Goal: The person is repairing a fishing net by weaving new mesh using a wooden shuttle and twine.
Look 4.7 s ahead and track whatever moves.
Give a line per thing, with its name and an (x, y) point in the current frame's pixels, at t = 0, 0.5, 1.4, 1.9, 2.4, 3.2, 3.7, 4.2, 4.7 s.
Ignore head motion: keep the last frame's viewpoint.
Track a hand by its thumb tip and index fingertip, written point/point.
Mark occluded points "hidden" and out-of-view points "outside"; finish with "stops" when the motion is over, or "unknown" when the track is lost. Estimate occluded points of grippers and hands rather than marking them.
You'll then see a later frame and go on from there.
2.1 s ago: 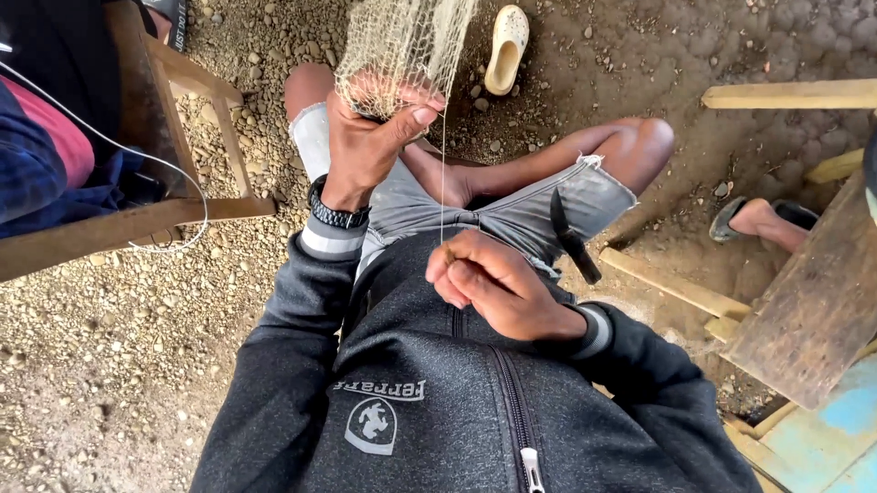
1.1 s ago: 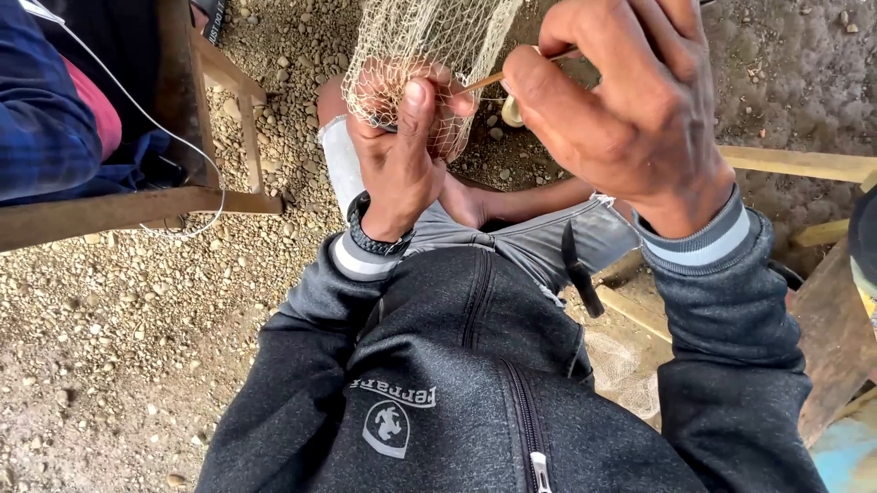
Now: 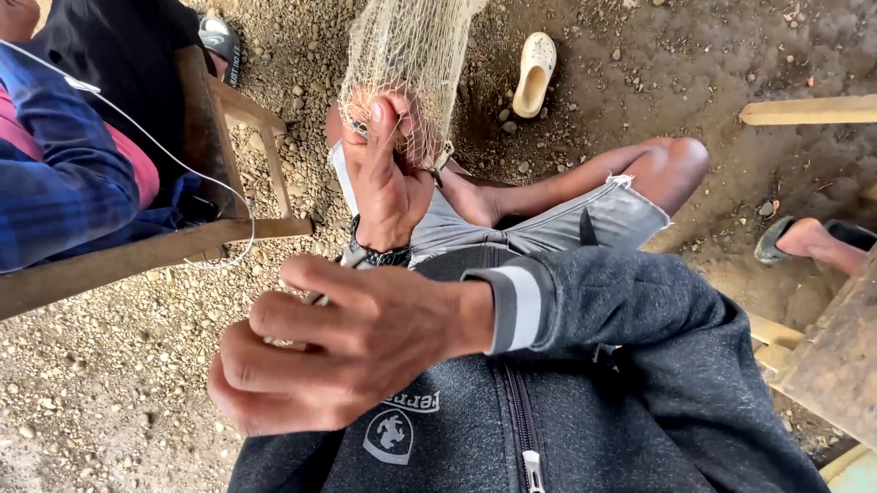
beige fishing net: (406, 71) (409, 72) (420, 73) (423, 72) (418, 74) (420, 77) (396, 79) (406, 86) (427, 87)
wooden netting shuttle with twine: (315, 299) (317, 334) (478, 87) (454, 112) (521, 102) (668, 80) (522, 200) (405, 295) (461, 128)
left hand: (379, 108)/(397, 108) (385, 115)/(390, 112) (388, 100)/(401, 100) (405, 113)/(414, 113) (445, 128)/(440, 146) (436, 121)/(416, 121) (408, 127)/(387, 112) (434, 150)/(412, 176) (409, 126)/(422, 137)
right hand: (227, 373)/(220, 363) (240, 375)/(240, 363) (485, 83)/(489, 72) (466, 114)/(467, 102) (462, 129)/(449, 118) outside/(834, 48) (524, 201)/(517, 171) (419, 279)/(410, 226) (472, 122)/(481, 111)

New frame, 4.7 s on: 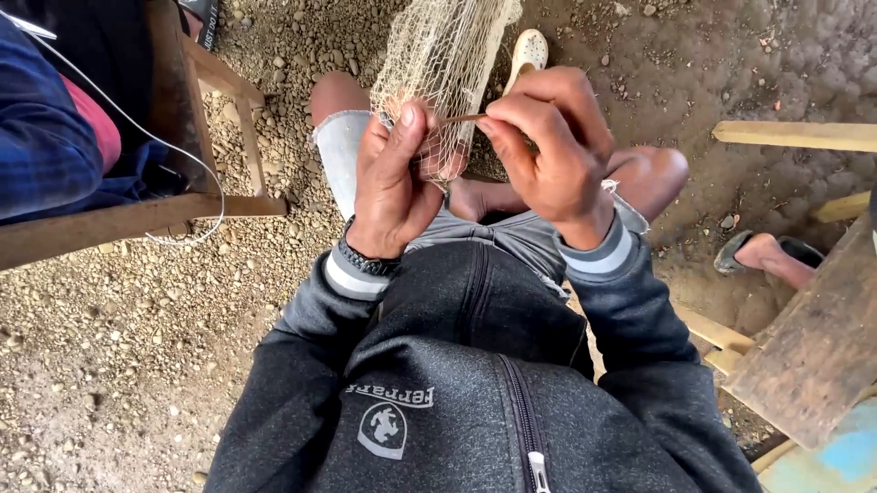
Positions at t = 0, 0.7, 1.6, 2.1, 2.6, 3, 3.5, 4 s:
beige fishing net: (438, 71) (432, 52) (417, 39) (432, 67) (428, 68) (430, 70) (422, 68) (427, 77)
wooden netting shuttle with twine: (473, 118) (430, 114) (407, 216) (559, 196) (685, 180) (568, 199) (441, 219) (479, 100)
left hand: (416, 111)/(427, 124) (438, 118)/(435, 105) (252, 132)/(258, 142) (419, 120)/(419, 96) (452, 118)/(437, 152) (458, 133)/(449, 135) (432, 128)/(426, 123) (408, 104)/(415, 110)
right hand: (484, 113)/(495, 102) (451, 127)/(433, 79) (365, 205)/(360, 221) outside/(577, 69) outside/(811, 162) (536, 207)/(503, 206) (423, 248)/(450, 178) (522, 55)/(474, 55)

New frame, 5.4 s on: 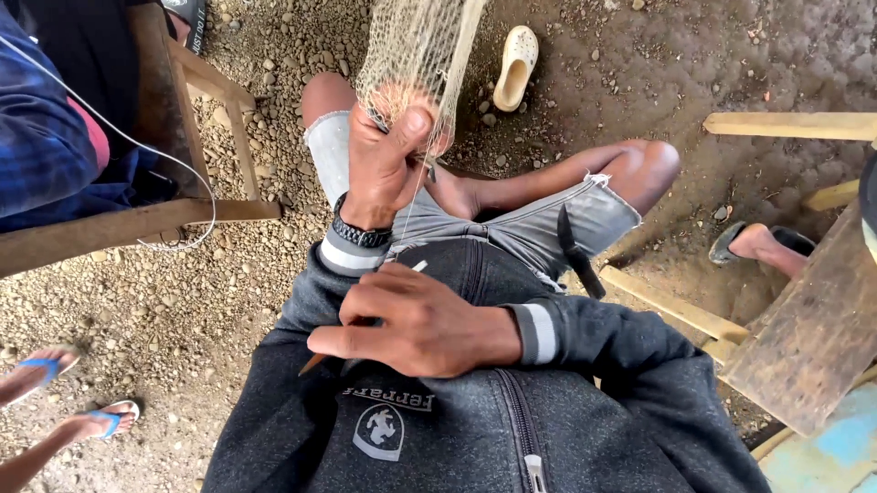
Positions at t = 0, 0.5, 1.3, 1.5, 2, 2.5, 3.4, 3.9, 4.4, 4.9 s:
beige fishing net: (418, 66) (360, 34) (446, 56) (454, 57) (453, 61) (412, 60) (425, 57) (453, 59) (451, 62) (462, 65)
wooden netting shuttle with twine: (343, 340) (371, 297) hidden hidden hidden hidden hidden hidden hidden hidden
black-handled knife: (577, 255) (577, 255) (577, 255) (577, 255) (577, 255) (577, 255) (574, 236) (556, 241) (509, 143) (512, 130)
left hand: (422, 116)/(424, 92) (333, 69)/(360, 47) (423, 92)/(421, 114) (439, 110)/(459, 128) (452, 137)/(441, 98) (421, 170)/(383, 108) (417, 107)/(412, 94) (432, 116)/(445, 79) (452, 119)/(459, 109) (476, 129)/(476, 117)
right hand: (344, 333)/(313, 338) (387, 278)/(355, 268) (427, 278)/(414, 262) (484, 227)/(481, 221) (507, 108)/(519, 100) (643, 179)/(632, 171) (558, 247)/(578, 234) (573, 236)/(540, 231) (518, 154)/(503, 166) (523, 137)/(507, 158)

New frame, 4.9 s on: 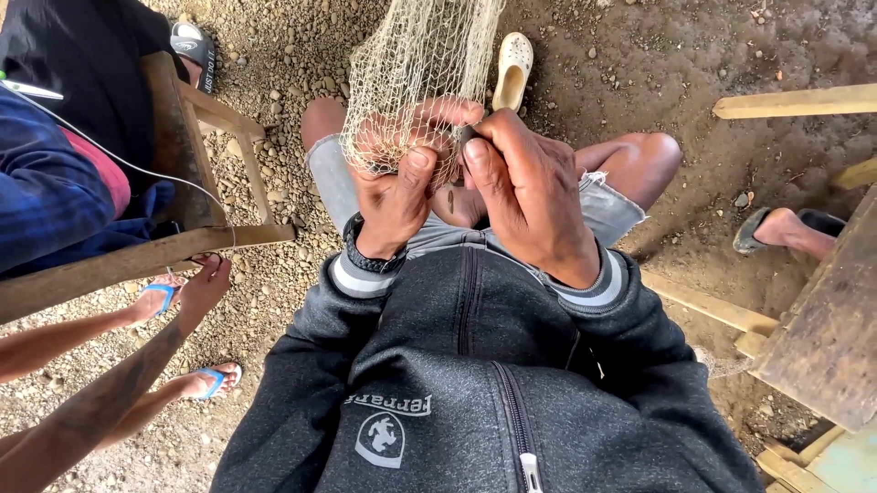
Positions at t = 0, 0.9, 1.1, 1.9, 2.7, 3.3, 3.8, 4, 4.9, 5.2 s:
beige fishing net: (418, 79) (418, 91) (420, 91) (394, 76) (403, 76) (404, 74) (417, 69) (420, 60) (446, 38) (423, 35)
black-handled knife: (466, 137) (480, 151) (481, 151) (473, 129) (478, 129) (505, 137) (521, 120) (555, 119) (569, 101) (514, 97)
left hand: (445, 138)/(443, 126) (456, 154)/(454, 145) (454, 162)/(451, 156) (400, 164)/(407, 148) (393, 132)/(400, 98) (396, 124)/(399, 124) (412, 114)/(423, 96) (414, 102)/(419, 95) (444, 9)/(476, 35) (443, 14)/(452, 48)
right hand: (478, 142)/(470, 163) (490, 125)/(480, 175) (491, 122)/(480, 173) (443, 162)/(456, 133) (430, 147)/(460, 127) (452, 159)/(475, 106) (466, 111)/(468, 105) (495, 113)/(495, 112) (518, 85)/(528, 96) (468, 84)/(478, 94)

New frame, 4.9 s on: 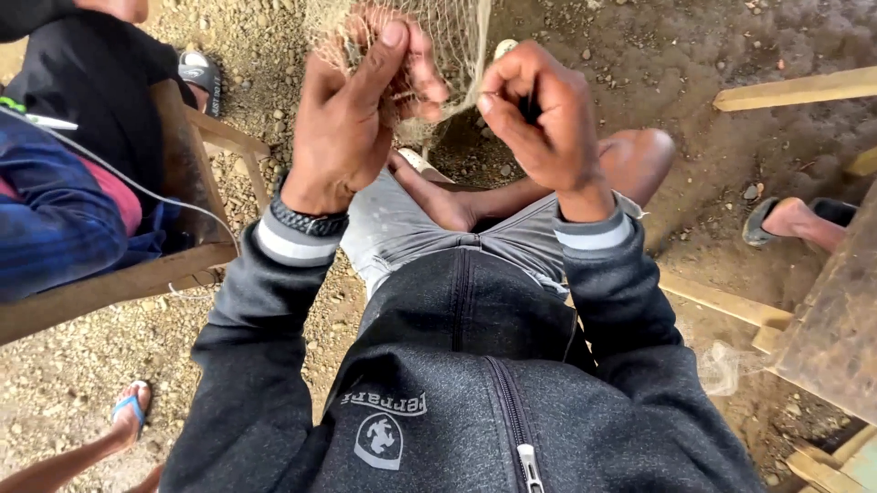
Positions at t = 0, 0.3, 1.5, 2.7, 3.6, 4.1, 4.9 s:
beige fishing net: (408, 55) (388, 53) (396, 60) (389, 70) (388, 71) (395, 74) (395, 76)
black-handled knife: (529, 107) (479, 106) (492, 118) (488, 124) (489, 127) (489, 127) (480, 123)
left hand: (400, 28)/(434, 50) (404, 32)/(419, 63) (416, 70)/(425, 92) (398, 78)/(420, 88) (396, 82)/(416, 120) (405, 97)/(445, 100) (410, 102)/(447, 94)
right hand: (483, 94)/(494, 104) (436, 95)/(447, 105) (447, 107)/(459, 117) (442, 111)/(449, 118) (446, 116)/(453, 121) (444, 121)/(469, 120) (459, 125)/(459, 113)

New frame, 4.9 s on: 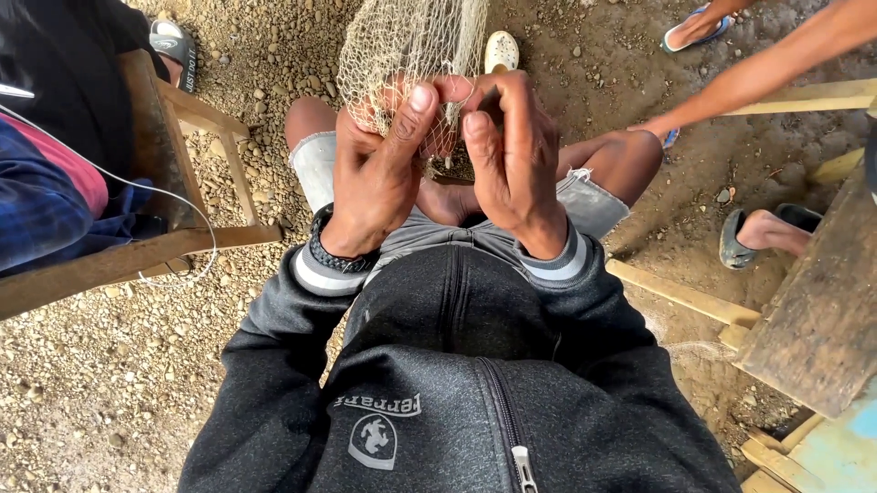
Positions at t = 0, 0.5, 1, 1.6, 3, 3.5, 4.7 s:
beige fishing net: (411, 62) (397, 65) (416, 59) (417, 48) (425, 59) (427, 62) (315, 51)
black-handled knife: (496, 116) (521, 101) (545, 86) (536, 81) (492, 85) (495, 90) (555, 194)
left hand: (428, 91)/(466, 84) (410, 82)/(450, 79) (401, 60)/(398, 71) (419, 78)/(427, 64) (425, 112)/(418, 165) (424, 104)/(459, 122) (293, 54)/(337, 39)
right hand: (477, 118)/(472, 105) (472, 85)/(461, 36) (491, 88)/(496, 92) (488, 78)/(496, 80) (504, 95)/(478, 99) (503, 93)/(482, 124) (550, 196)/(558, 187)

